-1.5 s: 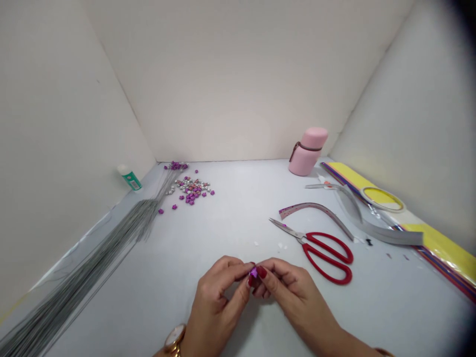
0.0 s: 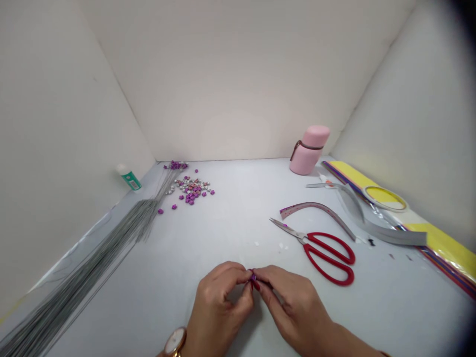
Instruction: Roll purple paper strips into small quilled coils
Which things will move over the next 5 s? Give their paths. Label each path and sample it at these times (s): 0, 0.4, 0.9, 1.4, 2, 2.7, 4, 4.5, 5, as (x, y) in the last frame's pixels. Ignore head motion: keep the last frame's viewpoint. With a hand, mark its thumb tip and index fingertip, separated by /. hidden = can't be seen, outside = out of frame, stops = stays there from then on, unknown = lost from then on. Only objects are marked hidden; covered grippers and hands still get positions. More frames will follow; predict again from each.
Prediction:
left hand: (247, 284)/(257, 283) (247, 278)/(258, 275) (250, 279)/(258, 274) (246, 285)/(256, 286) (246, 285)/(256, 282) (248, 283)/(260, 281) (246, 282)/(257, 272) (246, 286)/(253, 265) (242, 281)/(252, 269)
right hand: (265, 285)/(250, 284) (263, 276)/(249, 271) (262, 277)/(251, 276) (262, 282)/(249, 280) (265, 282)/(251, 275) (267, 280)/(251, 269) (263, 282)/(251, 274) (264, 279)/(254, 280) (263, 277)/(254, 281)

